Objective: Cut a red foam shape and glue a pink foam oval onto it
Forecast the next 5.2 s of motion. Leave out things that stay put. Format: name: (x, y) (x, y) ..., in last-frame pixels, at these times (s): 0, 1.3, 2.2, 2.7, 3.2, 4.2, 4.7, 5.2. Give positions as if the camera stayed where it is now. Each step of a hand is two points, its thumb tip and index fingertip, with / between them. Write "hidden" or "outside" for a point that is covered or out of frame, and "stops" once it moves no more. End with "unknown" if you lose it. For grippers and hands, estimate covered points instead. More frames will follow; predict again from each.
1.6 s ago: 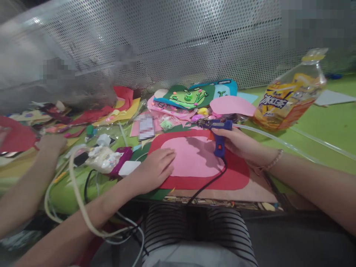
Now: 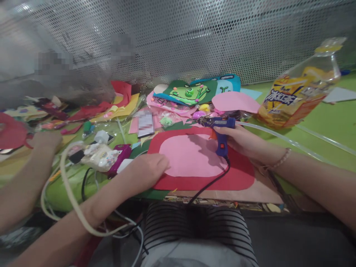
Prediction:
blue hot glue gun: (222, 126) (223, 126) (237, 115) (241, 113) (242, 113) (267, 106) (271, 102) (254, 107)
pink foam oval: (235, 102) (235, 102) (235, 102) (235, 102) (235, 102) (227, 103) (224, 98) (192, 140)
left hand: (167, 166)/(162, 171) (160, 174)/(160, 180) (166, 147)/(172, 132) (215, 174)/(220, 157) (213, 164)/(215, 145) (218, 130)/(223, 120) (208, 103)/(211, 95) (165, 132)/(174, 127)
right hand: (214, 129)/(215, 128) (214, 130)/(215, 128) (227, 118)/(227, 116) (233, 116)/(232, 116) (232, 116)/(232, 116) (263, 108)/(258, 112) (269, 105)/(265, 111) (250, 107)/(246, 109)

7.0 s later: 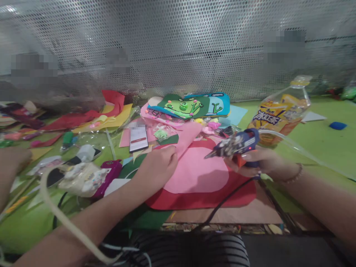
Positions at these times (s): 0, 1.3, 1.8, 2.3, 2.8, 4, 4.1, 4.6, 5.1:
blue hot glue gun: (243, 144) (218, 154) (224, 157) (237, 135) (235, 135) (235, 132) (236, 131) (233, 135) (232, 135)
pink foam oval: (181, 144) (184, 154) (185, 156) (192, 161) (194, 166) (194, 169) (195, 169) (195, 171) (195, 172)
left hand: (174, 155)/(172, 164) (179, 164)/(178, 167) (179, 166)/(179, 170) (184, 175)/(185, 178) (190, 184)/(197, 179) (204, 193)/(202, 181) (204, 193)/(202, 181) (207, 200)/(203, 184) (195, 182)/(188, 160)
right hand: (242, 158)/(236, 165) (213, 164)/(213, 165) (220, 172)/(219, 169) (225, 133)/(228, 138) (223, 134)/(226, 140) (224, 131)/(224, 132) (225, 130)/(224, 131) (221, 134)/(221, 138) (220, 136)/(221, 140)

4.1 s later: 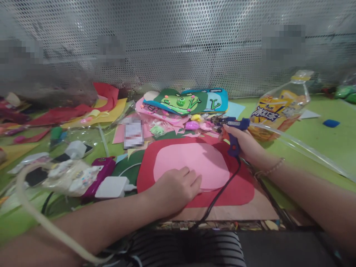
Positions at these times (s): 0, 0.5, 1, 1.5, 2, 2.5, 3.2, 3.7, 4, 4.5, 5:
blue hot glue gun: (234, 128) (231, 131) (230, 132) (226, 133) (225, 135) (226, 136) (226, 135) (229, 136) (230, 136) (231, 138) (229, 140)
large red foam shape: (195, 173) (195, 173) (195, 174) (190, 176) stops
pink foam oval: (191, 166) (192, 168) (192, 169) (187, 170) (185, 172) stops
left hand: (200, 191)/(199, 178) (204, 198)/(199, 181) (191, 180)/(185, 157) (188, 175)/(178, 162) (195, 183)/(192, 157) (194, 184)/(192, 158) (197, 180)/(193, 157) (196, 180)/(192, 157) (196, 180)/(192, 157) (201, 184)/(197, 168) (205, 197)/(197, 170)
right hand: (223, 126)/(222, 128) (218, 130)/(219, 135) (218, 132)/(219, 137) (213, 136)/(215, 140) (212, 136)/(213, 144) (211, 137)/(213, 143) (213, 137)/(214, 140) (215, 138)/(217, 140) (215, 140)/(217, 144) (216, 142)/(218, 144) (213, 144)/(217, 146)

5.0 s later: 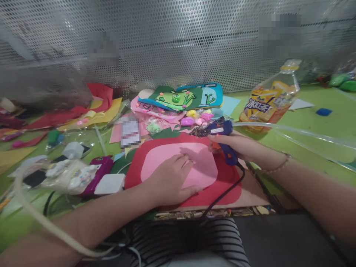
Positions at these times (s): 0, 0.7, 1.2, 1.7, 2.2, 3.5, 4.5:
blue hot glue gun: (221, 133) (223, 130) (221, 132) (220, 133) (229, 127) (220, 135) (222, 139)
pink foam oval: (179, 166) (179, 166) (179, 166) (179, 166) (178, 161) (175, 152) (176, 152)
left hand: (200, 189)/(193, 164) (194, 184)/(199, 174) (194, 181)/(201, 166) (197, 187)/(194, 175) (186, 171)/(188, 173) (172, 153)/(177, 137) (176, 153)/(181, 142)
right hand: (206, 138)/(210, 140) (208, 136)/(211, 137) (207, 137)/(209, 142) (206, 138)/(208, 141) (213, 129)/(214, 132) (211, 146)/(218, 153) (214, 150)/(216, 151)

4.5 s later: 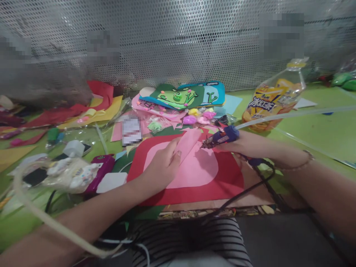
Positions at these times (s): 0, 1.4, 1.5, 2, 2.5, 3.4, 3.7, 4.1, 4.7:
blue hot glue gun: (226, 137) (242, 127) (239, 127) (221, 134) (218, 136) (224, 134) (219, 136) (221, 136) (225, 130)
pink foam oval: (179, 151) (180, 165) stops
left hand: (180, 152)/(184, 141) (199, 195)/(202, 170) (199, 189)/(202, 170) (198, 177)/(196, 156) (200, 179)/(196, 154) (196, 179)/(191, 156) (197, 179)/(192, 156) (200, 183)/(198, 160) (202, 188)/(203, 174)
right hand: (217, 149)/(219, 150) (232, 129)/(229, 138) (226, 130)/(224, 138) (210, 131)/(204, 140) (208, 134)/(202, 142) (214, 131)/(204, 139) (211, 134)/(203, 144) (211, 133)/(202, 143) (216, 126)/(208, 135)

